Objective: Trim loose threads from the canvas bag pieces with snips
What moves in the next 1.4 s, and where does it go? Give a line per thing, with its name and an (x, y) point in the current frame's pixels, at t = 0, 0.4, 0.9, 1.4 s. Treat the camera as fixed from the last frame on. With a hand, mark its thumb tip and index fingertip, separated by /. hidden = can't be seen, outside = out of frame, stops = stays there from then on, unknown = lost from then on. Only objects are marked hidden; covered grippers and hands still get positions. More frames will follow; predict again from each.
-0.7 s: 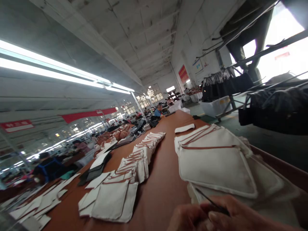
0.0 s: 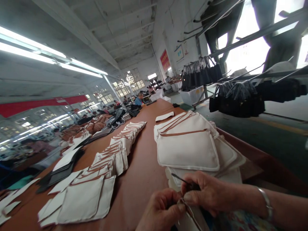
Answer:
black thread snips: (187, 183) (190, 208) (188, 188) (204, 228)
cream canvas bag piece with brown trim: (189, 218) (195, 223) (199, 228) outside
left hand: (186, 205)/(182, 212) (188, 210)/(185, 217) (189, 212)/(188, 222) (187, 201)/(187, 220)
right hand: (186, 201)/(185, 197) (192, 209)/(192, 208) (195, 219)/(192, 208) (206, 218)/(203, 221)

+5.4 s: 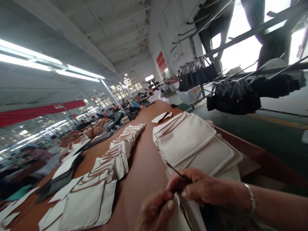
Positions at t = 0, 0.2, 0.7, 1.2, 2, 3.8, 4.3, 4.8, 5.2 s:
black thread snips: (181, 175) (186, 183) (189, 180) (184, 187) (187, 192) (194, 196) (177, 182) (187, 191) (177, 196)
cream canvas bag piece with brown trim: (185, 213) (190, 218) (197, 217) (194, 228) (201, 226) outside (206, 230) (195, 227) outside
left hand: (174, 203)/(174, 206) (181, 208)/(183, 214) (189, 214)/(185, 217) (185, 207)/(184, 221) (183, 213)/(187, 224) (188, 220)/outside (190, 221)/(187, 228) outside (189, 222)/(188, 222)
right hand: (186, 202)/(172, 196) (193, 211)/(186, 200) (191, 203)/(191, 202) (188, 221)/(189, 206) (196, 212)/(193, 212) (195, 229)/(204, 226) (179, 202)/(176, 199) (189, 197)/(191, 195) (178, 218)/(177, 214)

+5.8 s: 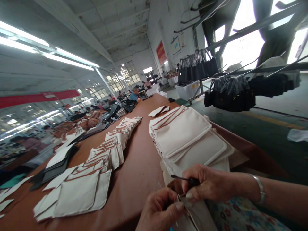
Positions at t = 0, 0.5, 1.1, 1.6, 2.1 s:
black thread snips: (186, 180) (186, 177) (185, 174) (181, 179) (191, 185)
cream canvas bag piece with brown trim: (193, 215) (194, 210) (197, 208) (199, 212) (193, 215)
left hand: (182, 205)/(179, 210) (188, 201)/(186, 210) (189, 200)/(184, 211) (186, 201)/(184, 210) (180, 197)/(184, 206)
right hand: (189, 201)/(187, 199) (191, 194)/(188, 195) (194, 201)/(189, 194) (189, 202)/(185, 193) (195, 200)/(192, 202)

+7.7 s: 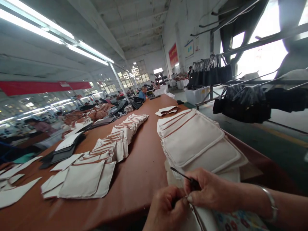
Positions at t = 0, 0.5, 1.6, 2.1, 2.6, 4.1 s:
black thread snips: (187, 178) (195, 206) (201, 176) (172, 190) (188, 181) (206, 198)
cream canvas bag piece with brown trim: (200, 219) (194, 223) (203, 218) (201, 226) (184, 222) (203, 221)
left hand: (187, 200)/(185, 211) (180, 190)/(185, 215) (187, 209)/(182, 229) (196, 209)/(193, 222) unknown
right hand: (193, 204)/(190, 199) (201, 207)/(201, 211) (203, 200)/(206, 201) outside/(179, 209) (191, 196)/(193, 193) (208, 209)/(207, 212)

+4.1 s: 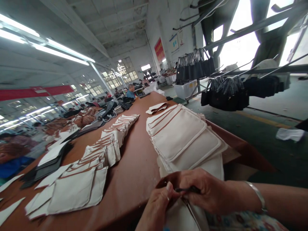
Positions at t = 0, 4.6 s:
black thread snips: (187, 190) (182, 111)
cream canvas bag piece with brown trim: (184, 212) (180, 132)
left hand: (176, 189)/(179, 208) (167, 137)/(165, 133)
right hand: (188, 200)/(187, 204) (184, 120)/(183, 117)

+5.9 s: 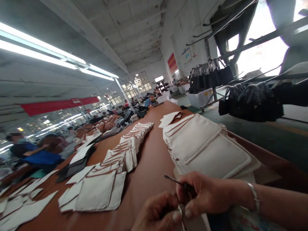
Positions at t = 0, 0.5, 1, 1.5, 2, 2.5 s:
black thread snips: (180, 183) (183, 181) (185, 182) (182, 185) (183, 185) (194, 220)
left hand: (180, 213)/(179, 217) (180, 203)/(179, 217) (185, 210)/(186, 220) (186, 203)/(184, 213) (184, 212)/(182, 215) (181, 203)/(183, 217)
right hand: (191, 229)/(183, 203) (185, 205)/(183, 202) (189, 206)/(188, 202) (187, 218)/(187, 205) (192, 207)/(187, 207) (201, 219)/(196, 223)

